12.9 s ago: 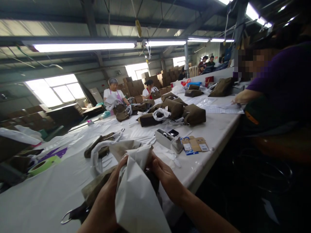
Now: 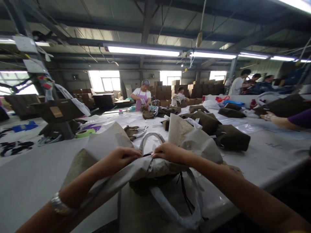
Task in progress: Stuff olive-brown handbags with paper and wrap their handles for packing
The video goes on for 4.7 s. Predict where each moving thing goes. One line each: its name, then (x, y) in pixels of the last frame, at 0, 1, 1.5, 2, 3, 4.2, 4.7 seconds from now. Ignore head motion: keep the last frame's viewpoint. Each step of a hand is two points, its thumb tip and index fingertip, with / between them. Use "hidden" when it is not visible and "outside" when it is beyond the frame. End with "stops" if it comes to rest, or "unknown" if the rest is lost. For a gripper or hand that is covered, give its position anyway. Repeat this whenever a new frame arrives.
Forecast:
olive-brown handbag with wrapped handles: (153, 183) (153, 183) (153, 183) (140, 175) (132, 192) (127, 202) (135, 201)
white stuffing paper sheet: (143, 165) (140, 154) (149, 148) hidden hidden hidden hidden
right hand: (153, 157)/(156, 159) (162, 162)/(142, 157) (146, 167)/(141, 145) unknown

